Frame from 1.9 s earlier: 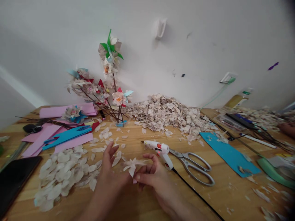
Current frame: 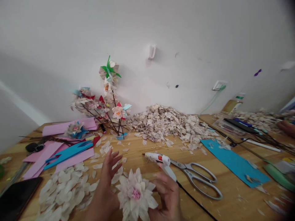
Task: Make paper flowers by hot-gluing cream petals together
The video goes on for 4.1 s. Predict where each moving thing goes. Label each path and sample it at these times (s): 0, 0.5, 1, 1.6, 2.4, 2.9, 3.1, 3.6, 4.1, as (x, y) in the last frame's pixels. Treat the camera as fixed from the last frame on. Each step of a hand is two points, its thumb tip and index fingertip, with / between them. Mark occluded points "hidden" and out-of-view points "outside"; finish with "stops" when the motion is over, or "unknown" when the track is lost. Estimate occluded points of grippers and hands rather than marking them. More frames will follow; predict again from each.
cream paper flower with pink center: (136, 195) (128, 198) (125, 205) (123, 196) stops
single cream petal: hidden hidden hidden hidden hidden hidden (105, 146) (127, 179) (136, 181)
left hand: (133, 187)/(113, 149) (86, 140)/(86, 139) (86, 147)/(85, 141) (78, 150)/(78, 143) (94, 171)/(106, 155) (108, 162)/(114, 151) (108, 159)/(114, 149) (126, 179)/(123, 161) (135, 184)/(130, 167)
right hand: (142, 195)/(155, 177) (140, 199)/(136, 175) (145, 208)/(134, 178) (153, 196)/(137, 174) (143, 193)/(143, 166) (144, 185)/(145, 166) (145, 183)/(145, 167) (142, 188)/(143, 171) (139, 187)/(147, 171)

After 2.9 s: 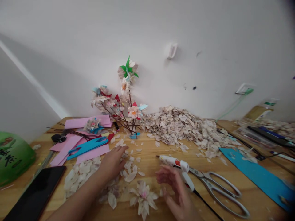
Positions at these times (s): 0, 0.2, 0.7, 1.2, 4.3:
single cream petal: hidden (120, 143) (146, 179) (157, 183) (132, 166)
left hand: (123, 159)/(129, 149) (123, 156)/(128, 148) (147, 180)/(140, 160) (157, 186)/(148, 168) (137, 170)/(126, 151)
right hand: (162, 188)/(163, 169) (164, 187)/(164, 170) (165, 191)/(163, 174) (162, 190)/(166, 174) unknown

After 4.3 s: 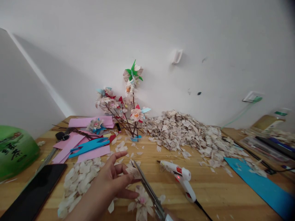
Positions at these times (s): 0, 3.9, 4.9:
single cream petal: (132, 169) (129, 159) (132, 165)
silver scissors: hidden (214, 170) (201, 184)
left hand: (137, 173)/(126, 153) (131, 157)/(126, 148) (135, 162)/(130, 164)

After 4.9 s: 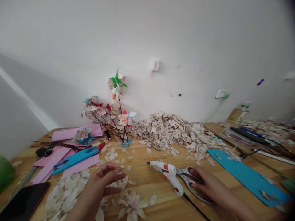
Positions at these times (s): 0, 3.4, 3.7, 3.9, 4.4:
single cream petal: (120, 169) (132, 178) (133, 177) (130, 176) (114, 157)
white hot glue gun: (166, 168) hidden (169, 188) (167, 175) (162, 170)
left hand: (122, 166)/(118, 168) (132, 176)/(126, 174) (132, 175)/(127, 173) (130, 174)/(124, 171) (112, 160)/(110, 156)

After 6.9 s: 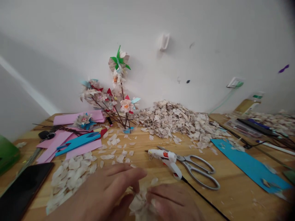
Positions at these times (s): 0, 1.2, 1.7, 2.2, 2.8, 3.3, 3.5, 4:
cream paper flower with pink center: (143, 205) (149, 214) (153, 209) (154, 207) (149, 192) (150, 190) (155, 192) hidden
left hand: (125, 192)/(144, 180) (126, 206)/(161, 196) (131, 199)/(162, 186) (128, 192)/(158, 185) (123, 188)/(130, 153) (136, 204)/(146, 182) (143, 203)/(156, 182) (149, 206)/(162, 186)

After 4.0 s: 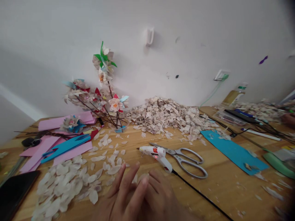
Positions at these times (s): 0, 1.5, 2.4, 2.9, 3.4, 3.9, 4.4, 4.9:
cream paper flower with pink center: hidden (140, 188) (136, 197) (134, 196) (132, 187) (133, 186) (133, 191) (132, 189)
left hand: (134, 204)/(145, 183) (131, 189)/(121, 152) unknown
right hand: (141, 188)/(134, 196) (141, 172)/(139, 176) (136, 196)/(141, 183) (133, 198)/(141, 185) (125, 193)/(136, 182) (124, 196)/(128, 187) (126, 199)/(126, 192) (125, 197)/(127, 195)

